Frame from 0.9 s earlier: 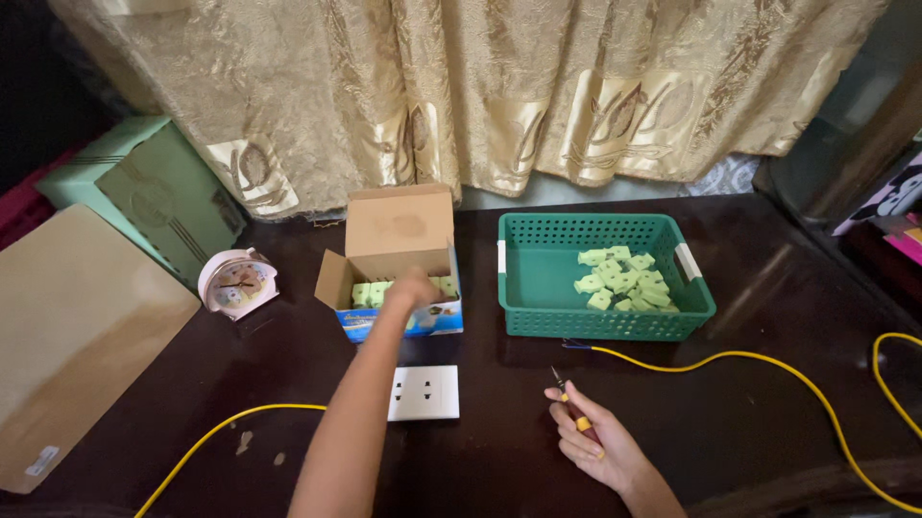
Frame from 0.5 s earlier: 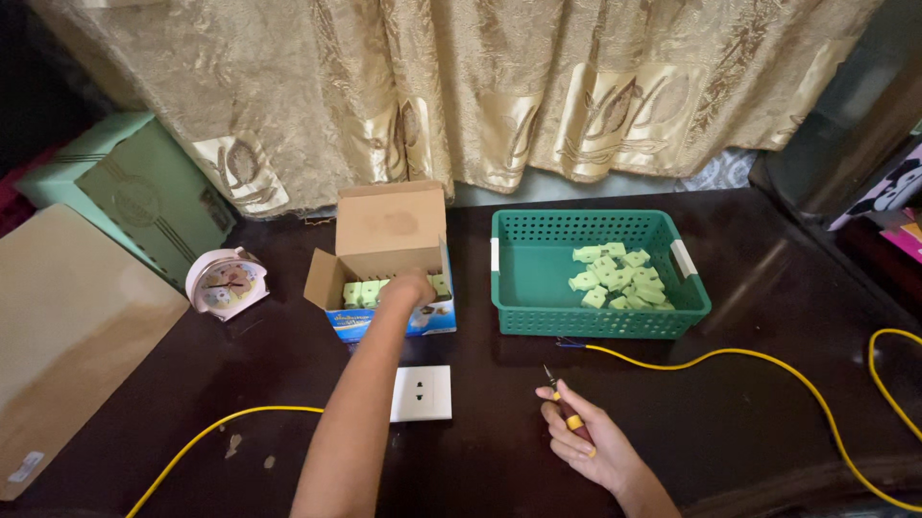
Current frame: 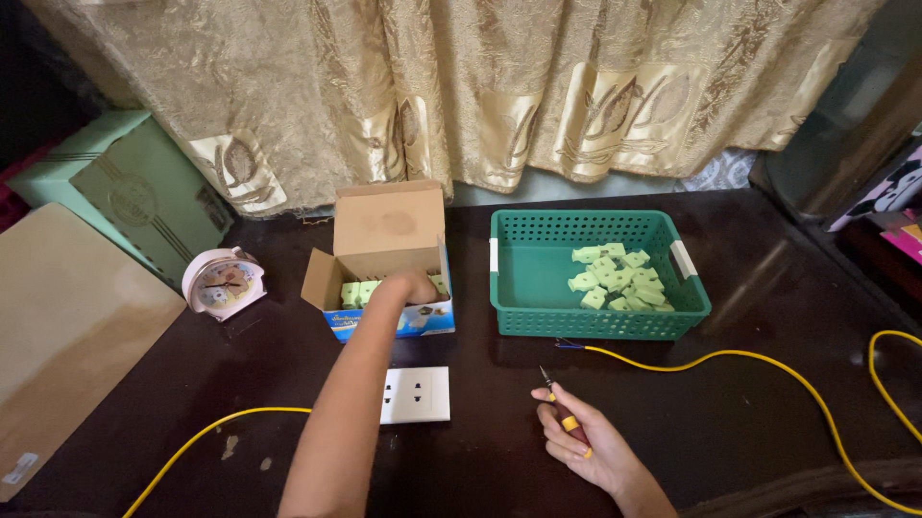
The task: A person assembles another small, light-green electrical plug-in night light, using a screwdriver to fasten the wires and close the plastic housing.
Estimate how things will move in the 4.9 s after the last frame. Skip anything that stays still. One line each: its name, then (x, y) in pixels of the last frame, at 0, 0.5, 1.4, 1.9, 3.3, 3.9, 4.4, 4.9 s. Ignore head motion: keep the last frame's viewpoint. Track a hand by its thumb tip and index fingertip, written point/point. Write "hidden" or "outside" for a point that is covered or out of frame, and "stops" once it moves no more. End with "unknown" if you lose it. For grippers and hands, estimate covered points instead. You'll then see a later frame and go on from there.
red and yellow screwdriver: (562, 409) (563, 416) (564, 412) (567, 418) (563, 388) (544, 392) (532, 396) (532, 398)
left hand: (453, 298)/(426, 300) (511, 246)/(498, 241) (581, 275)/(595, 258) (547, 313)/(539, 299) (530, 410)/(525, 402) (534, 435)/(521, 407) stops
right hand: (557, 388)/(529, 394) (556, 391)/(531, 398) (555, 393)/(523, 395) (558, 394)/(534, 396) (569, 377)/(565, 353) (543, 383)/(538, 361) (528, 394)/(539, 388) (541, 386)/(525, 378)

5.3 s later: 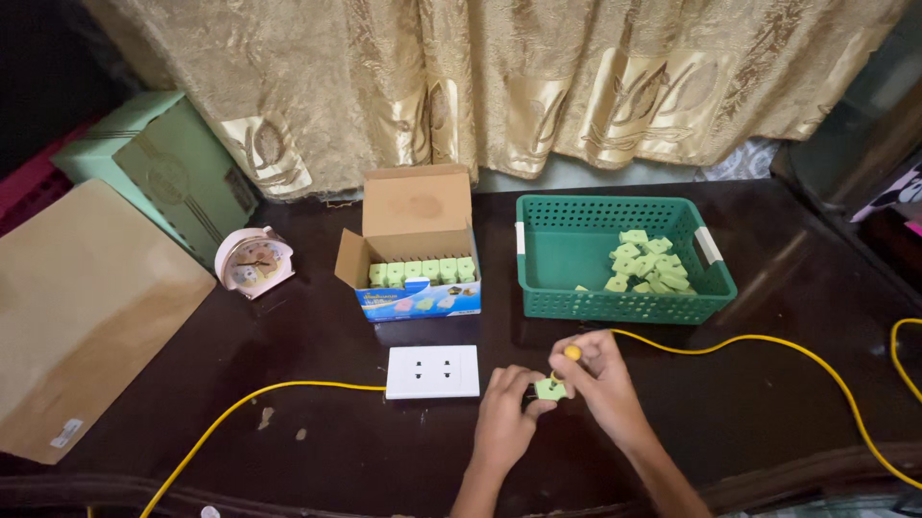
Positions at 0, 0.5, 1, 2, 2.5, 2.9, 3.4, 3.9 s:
right hand: (556, 359)/(574, 354) (579, 339)/(566, 309) (567, 351)/(557, 321) (556, 350)/(570, 347) (576, 336)/(560, 311) (561, 346)/(551, 344) (551, 353)/(571, 346) (574, 337)/(567, 310)

